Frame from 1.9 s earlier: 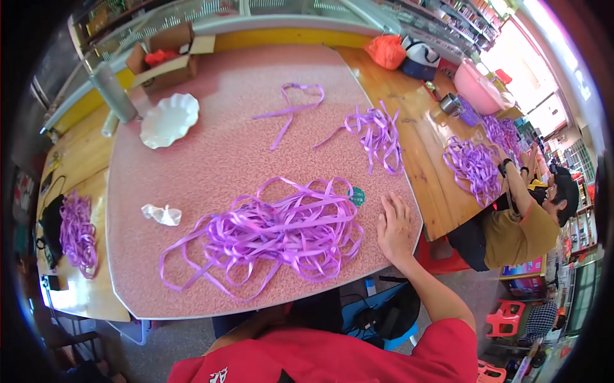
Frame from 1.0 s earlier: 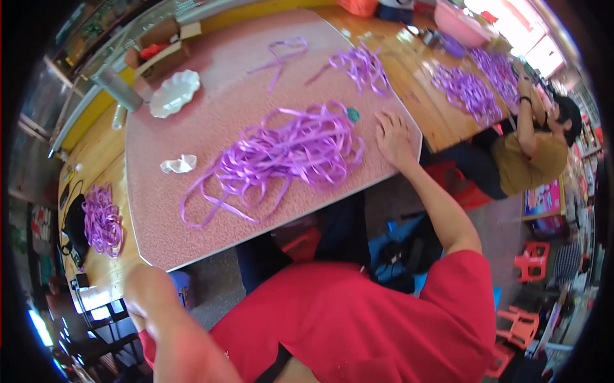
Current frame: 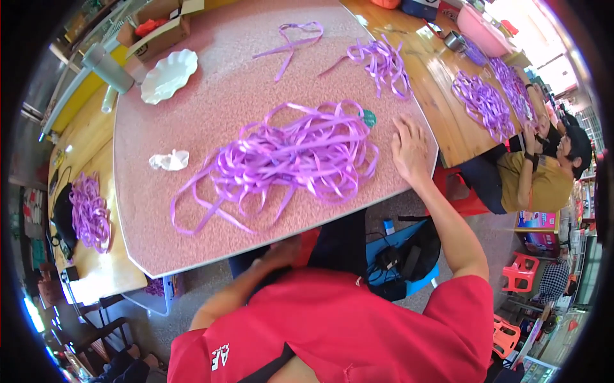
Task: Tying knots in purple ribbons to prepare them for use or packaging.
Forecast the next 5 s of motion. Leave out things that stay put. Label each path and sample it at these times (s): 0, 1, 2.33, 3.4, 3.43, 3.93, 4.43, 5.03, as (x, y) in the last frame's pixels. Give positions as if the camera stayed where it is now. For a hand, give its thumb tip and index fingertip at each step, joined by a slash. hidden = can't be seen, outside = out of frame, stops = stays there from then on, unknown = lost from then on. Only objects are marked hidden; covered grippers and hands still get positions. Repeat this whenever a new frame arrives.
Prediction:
large bundle of purple ribbon loops: (290, 158) (290, 158) (290, 158) (290, 158) (290, 158) (322, 142) (287, 153) (47, 180)
left hand: (298, 249)/(298, 241) (309, 283)/(314, 261) outside (273, 224)/(289, 177) (275, 219)/(292, 170) (305, 164)/(326, 99) (282, 148)/(281, 139) (53, 184)/(41, 165)

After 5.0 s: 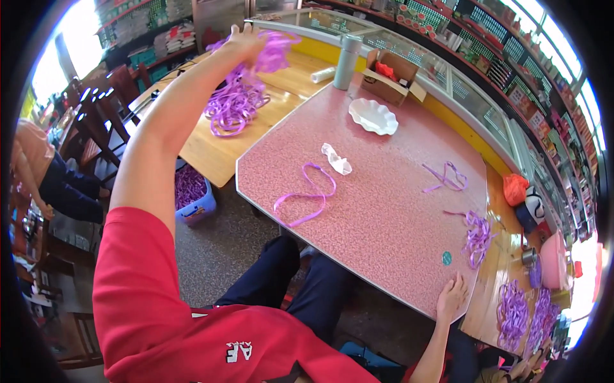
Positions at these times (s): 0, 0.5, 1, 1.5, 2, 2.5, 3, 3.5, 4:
large bundle of purple ribbon loops: (264, 53) (248, 101) hidden hidden hidden hidden hidden hidden hidden
medium bundle of purple ribbons: (511, 313) (511, 313) (511, 313) (511, 313) (511, 313) (511, 313) (512, 312) (508, 305) (503, 304)
left hand: (260, 61)/(269, 41) (318, 212)/(333, 196) (276, 117)/(286, 103) (394, 213)/(398, 205) (391, 218)/(398, 209) (388, 215)/(394, 207) stops
right hand: (452, 283)/(461, 274) (453, 288)/(462, 280) (450, 276)/(455, 270) (487, 233)/(502, 238) (497, 304)/(507, 305) (491, 305)/(492, 304) (510, 315)/(518, 316) (494, 288)/(496, 286) (490, 306)/(492, 302)

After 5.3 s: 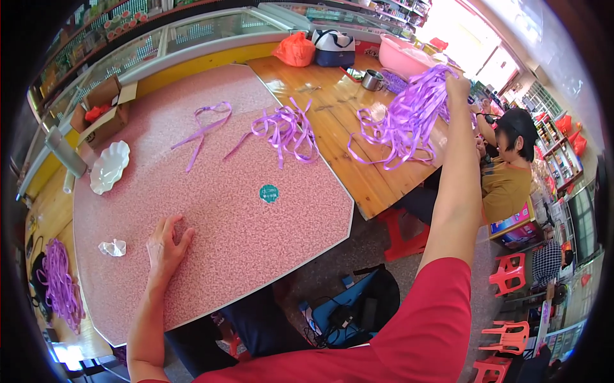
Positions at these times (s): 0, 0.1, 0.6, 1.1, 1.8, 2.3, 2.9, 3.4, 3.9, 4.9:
medium bundle of purple ribbons: (413, 115) (409, 122) (388, 144) (380, 141) (387, 140) (430, 132) stops
small tangle of purple ribbons: (286, 130) (286, 130) (286, 130) (286, 130) (286, 130) (286, 130) (286, 130) (286, 130) (279, 128) (256, 159)
right hand: (444, 71)/(448, 67) (437, 77)/(440, 73) (405, 127)/(413, 113) (372, 147)/(398, 124) (394, 150)/(402, 142) (421, 153)/(423, 145) (449, 139)/(462, 126) (401, 147)/(404, 136) (280, 128)/(288, 119) (218, 132)/(222, 130)

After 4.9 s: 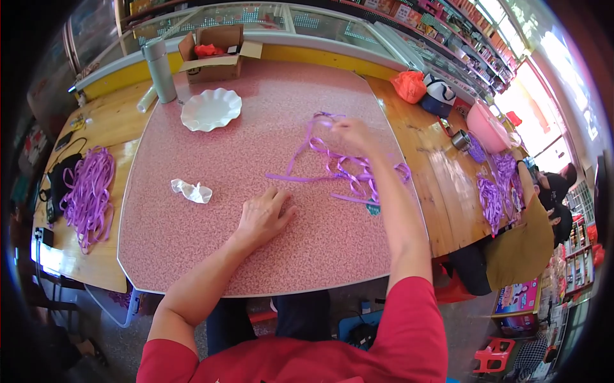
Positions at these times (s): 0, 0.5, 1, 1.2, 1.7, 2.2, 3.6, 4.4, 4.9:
single purple ribbon strand: (317, 126) (422, 164) (298, 214) (295, 221) (281, 214) (290, 194) (276, 192) (270, 197) (262, 200)
left hand: (290, 211)/(285, 198) (287, 198)/(283, 183) (277, 217)/(282, 222) (267, 214)/(270, 219) (277, 206)/(279, 210) (234, 150)/(222, 139) (271, 198)/(272, 188) (266, 202)/(263, 196) (257, 203)/(257, 206)
right hand: (330, 131)/(332, 130) (417, 107)/(410, 108) (307, 214)/(308, 213) (309, 221)/(311, 219) (284, 214)/(284, 197) (276, 189)/(277, 185) (280, 193)/(276, 189) (272, 200)/(272, 196) (268, 201)/(266, 197)

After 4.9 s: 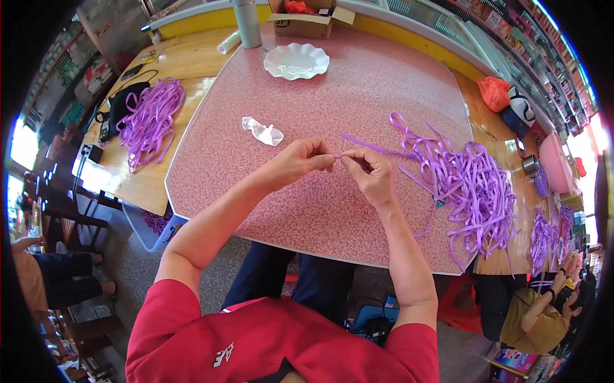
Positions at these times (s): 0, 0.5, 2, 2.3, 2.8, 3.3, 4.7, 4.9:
single purple ribbon strand: (339, 157) (332, 154) (346, 157) (340, 157) (339, 158) (340, 158) (349, 171) (349, 172)
left hand: (334, 158)/(332, 162) (326, 157)/(321, 158) (338, 159)/(336, 158) (331, 148)/(335, 152) (334, 160)/(334, 155) (336, 161)/(332, 159) (334, 169)/(340, 163) (336, 171)/(341, 165)
right hand: (345, 161)/(343, 156) (337, 163)/(337, 161) (349, 155)/(348, 157) (343, 160)/(345, 156) (341, 163)/(344, 160) (344, 162)/(347, 159) (349, 161)/(347, 168) (349, 161)/(347, 169)

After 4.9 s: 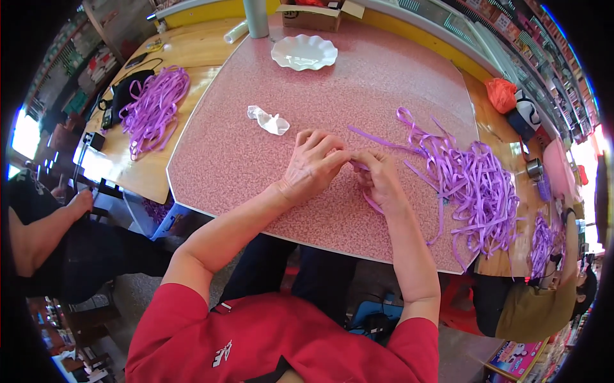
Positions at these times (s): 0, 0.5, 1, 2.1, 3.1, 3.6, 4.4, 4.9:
single purple ribbon strand: (355, 165) (346, 151) (351, 148) (341, 151) (353, 148) (353, 148) (350, 149) (354, 153)
left hand: (341, 163)/(347, 157) (340, 159)/(337, 151) (340, 155)/(339, 153) (339, 152)/(336, 151) (345, 151)/(344, 147) stops
right hand: (355, 153)/(353, 161) (351, 151)/(348, 155) (352, 151)/(354, 150) (344, 156)/(344, 153) (354, 152)/(355, 151) (355, 150)/(353, 150) (352, 154)/(353, 147) (352, 156)/(353, 145)

